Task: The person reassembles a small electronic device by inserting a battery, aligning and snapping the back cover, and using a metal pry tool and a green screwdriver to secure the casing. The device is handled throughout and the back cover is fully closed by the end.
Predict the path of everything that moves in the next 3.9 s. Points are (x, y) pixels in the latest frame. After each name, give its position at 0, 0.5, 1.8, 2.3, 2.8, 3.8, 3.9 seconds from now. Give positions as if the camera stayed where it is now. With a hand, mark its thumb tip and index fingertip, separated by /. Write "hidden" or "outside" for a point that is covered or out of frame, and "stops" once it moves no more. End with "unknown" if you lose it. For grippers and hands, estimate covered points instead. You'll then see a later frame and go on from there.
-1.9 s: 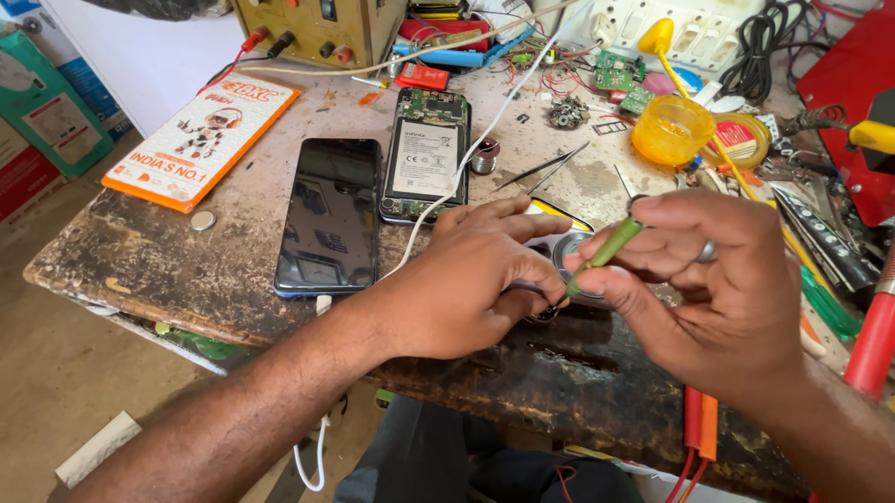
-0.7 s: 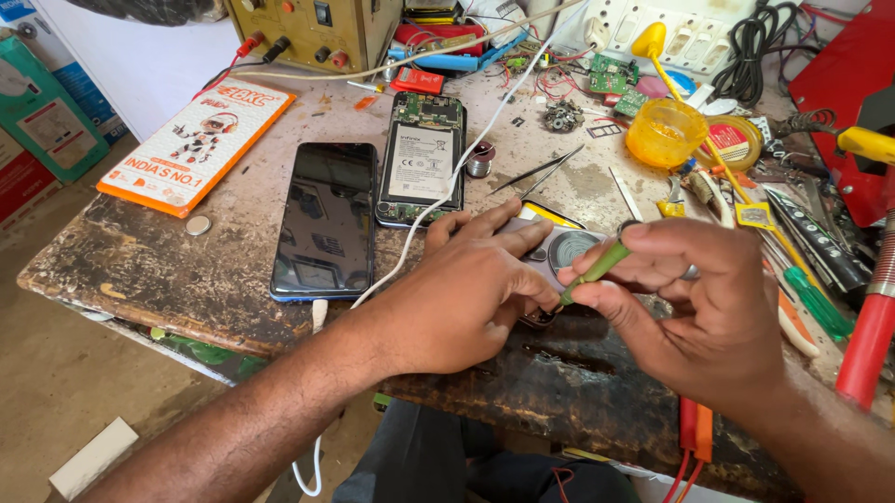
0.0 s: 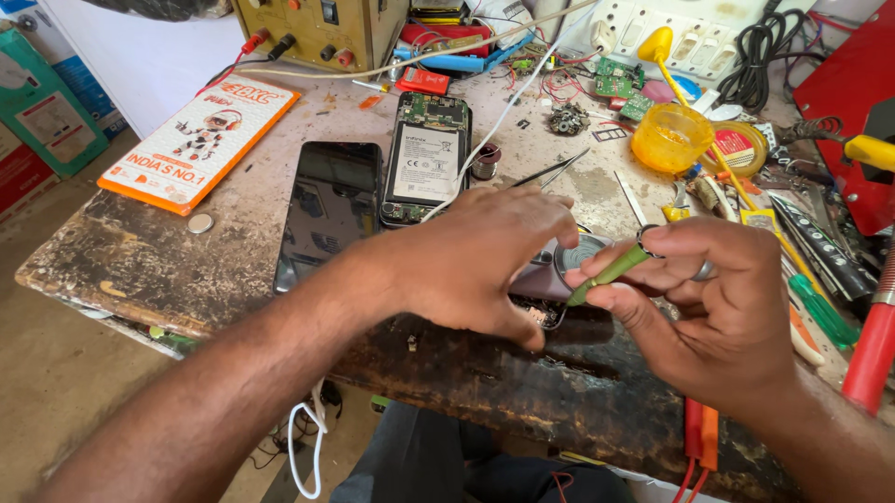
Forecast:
green screwdriver: (615, 267) (622, 265) (661, 202) (666, 207) (669, 208) (669, 219) (670, 220)
purple power bank with back cover: (554, 275) (563, 277) (595, 238) (588, 240) stops
left hand: (534, 347)/(569, 243) (532, 359)/(579, 229) (587, 329)/(598, 182) (561, 329)/(590, 177) stops
right hand: (610, 299)/(653, 235) (624, 300)/(678, 239) (678, 239)/(734, 179) (658, 251)/(726, 191) (650, 253)/(727, 190) (661, 264)/(724, 204) (659, 267)/(727, 207)

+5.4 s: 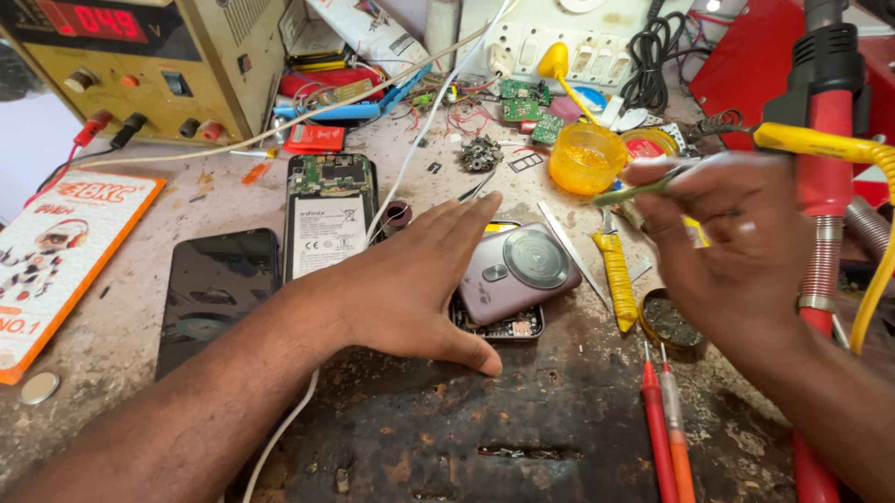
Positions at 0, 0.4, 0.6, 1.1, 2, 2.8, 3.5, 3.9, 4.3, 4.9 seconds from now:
green screwdriver: (636, 190) (545, 203) stops
purple power bank with back cover: (515, 275) (519, 292) (527, 312) (556, 328) (547, 291) (596, 270) (581, 266) (583, 282) (591, 301) (559, 302)
left hand: (492, 371)/(488, 194) (491, 379)/(505, 191) (489, 396)/(529, 199) (513, 395)/(551, 188) (521, 236)/(544, 173) (600, 364)/(593, 170) (561, 341)/(587, 168) (577, 346)/(587, 196) (576, 417)/(623, 187) (554, 277)/(594, 245)
right hand: (645, 194)/(695, 172) (607, 273)/(561, 237) (586, 357)/(540, 257) (614, 361)/(566, 251) (579, 346)/(584, 218) (589, 328)/(605, 194) (591, 317)/(611, 193) (591, 312)/(627, 206) (589, 320)/(640, 234) (591, 322)/(555, 315)

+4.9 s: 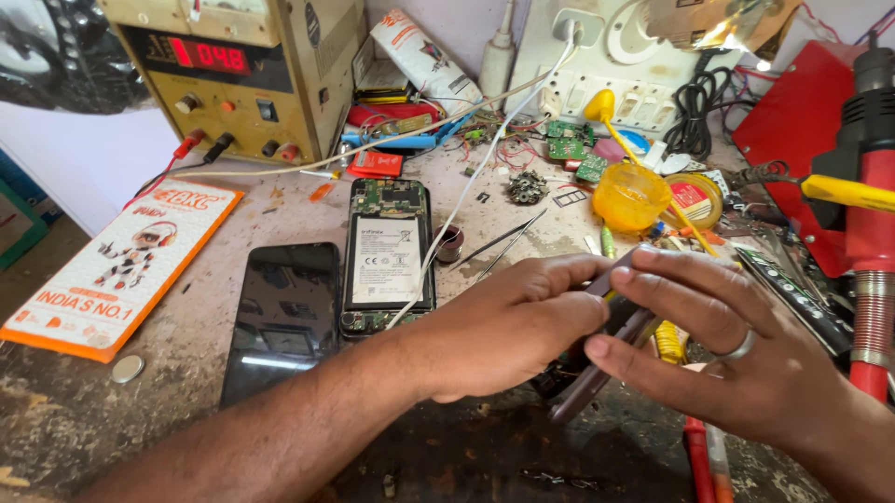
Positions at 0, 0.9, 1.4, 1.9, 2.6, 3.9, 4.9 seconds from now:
purple power bank with back cover: (601, 340) (612, 343) (617, 347) (618, 339) (633, 327) (640, 323) (651, 288)
left hand: (600, 314)/(638, 287) (575, 358)/(623, 247) (597, 334)/(650, 252) (572, 332)/(647, 242) (591, 334)/(665, 238) (600, 327)/(664, 246) (597, 233)/(630, 184)
right hand: (632, 362)/(598, 351) (645, 373)/(616, 345) (648, 368)/(628, 326) (649, 367)/(628, 326) (658, 360)/(650, 307) (652, 367)/(683, 304) (662, 349)/(696, 224)

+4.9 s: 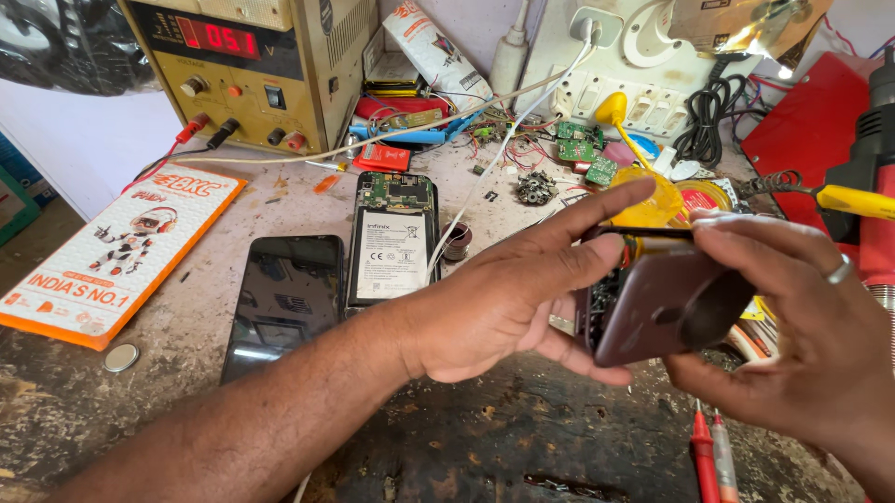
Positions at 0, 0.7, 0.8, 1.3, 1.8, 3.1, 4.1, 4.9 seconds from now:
purple power bank with back cover: (660, 295) (663, 293) (670, 293) (658, 301) (633, 297) (636, 291) (626, 292) (634, 300)
left hand: (612, 237)/(643, 188) (672, 413)/(674, 228) (674, 412)/(675, 231) (611, 289)/(660, 241) (588, 249)/(628, 233) (577, 239)/(617, 215) (619, 323)/(621, 211) (618, 316)/(624, 234)
right hand: (666, 357)/(709, 232) (715, 390)/(699, 235) (719, 386)/(705, 230) (695, 380)/(698, 233) (685, 380)/(661, 237) (692, 374)/(681, 226) (627, 379)/(656, 241) (627, 372)/(669, 246)

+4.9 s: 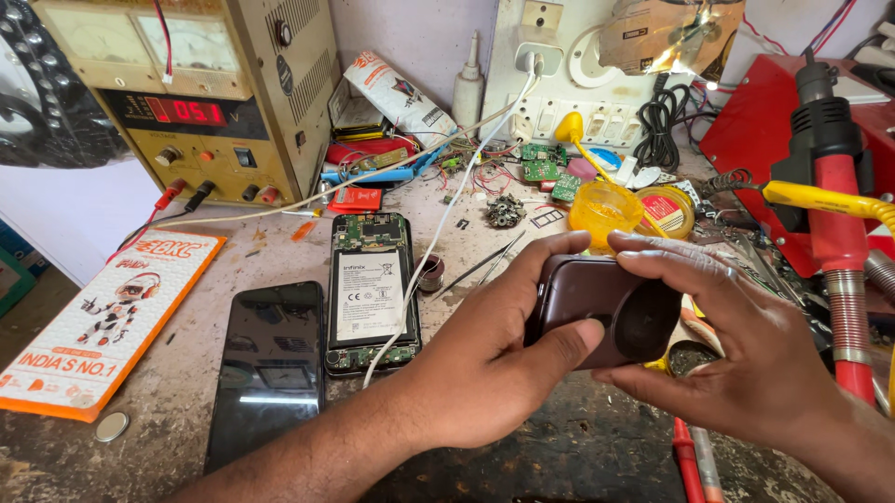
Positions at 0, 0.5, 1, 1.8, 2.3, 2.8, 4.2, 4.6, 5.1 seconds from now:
purple power bank with back cover: (604, 310) (610, 304) (610, 324) (609, 330) (596, 316) (612, 296) (561, 289) (583, 287) (608, 307)
left hand: (588, 329)/(587, 248) (583, 306)/(604, 253) (644, 444)/(611, 214) (584, 331)/(628, 234) (592, 339)/(587, 279) (563, 322)/(587, 265) (552, 319)/(528, 232) (568, 316)/(567, 271) (587, 348)/(602, 280)
right hand: (610, 381)/(629, 255) (617, 347)/(642, 253) (620, 382)/(639, 261) (613, 378)/(647, 268) (604, 363)/(615, 260) (713, 333)/(669, 240) (632, 324)/(600, 239) (608, 323)/(583, 273) (613, 335)/(607, 283)

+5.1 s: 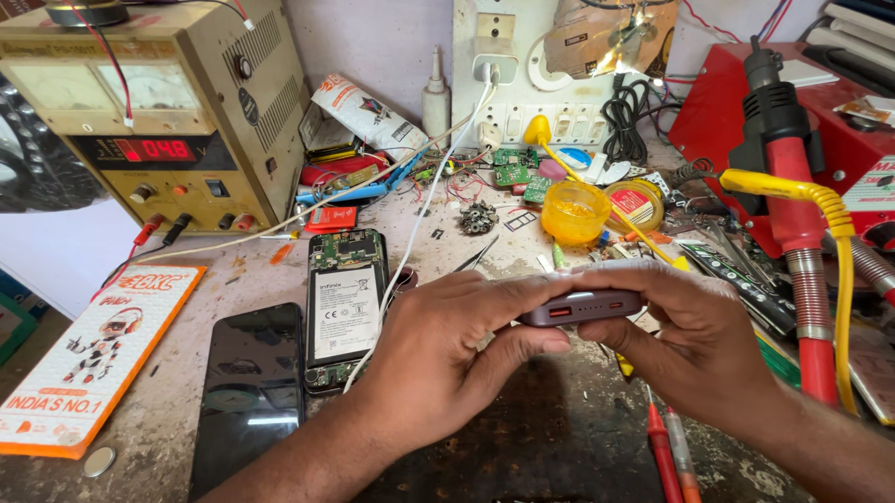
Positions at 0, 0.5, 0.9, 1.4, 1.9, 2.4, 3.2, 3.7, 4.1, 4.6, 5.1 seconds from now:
purple power bank with back cover: (579, 303) (564, 279) (570, 297) (571, 290) (564, 321) (533, 297) (561, 306) (576, 322) stops
left hand: (557, 345)/(565, 278) (549, 326)/(552, 267) (551, 349)/(550, 267) (544, 343)/(545, 261) (516, 332)/(554, 281) (525, 335)/(532, 286) (549, 338)/(545, 278) (524, 341)/(557, 286) (530, 335)/(559, 282) (528, 336)/(557, 284) (522, 336)/(552, 285)
right hand: (590, 330)/(581, 279) (617, 288)/(597, 247) (618, 303)/(605, 258) (598, 311)/(599, 259) (579, 353)/(584, 295) (570, 353)/(563, 286) (635, 300)/(556, 280) (639, 304)/(556, 285) (643, 312)/(552, 281) stops

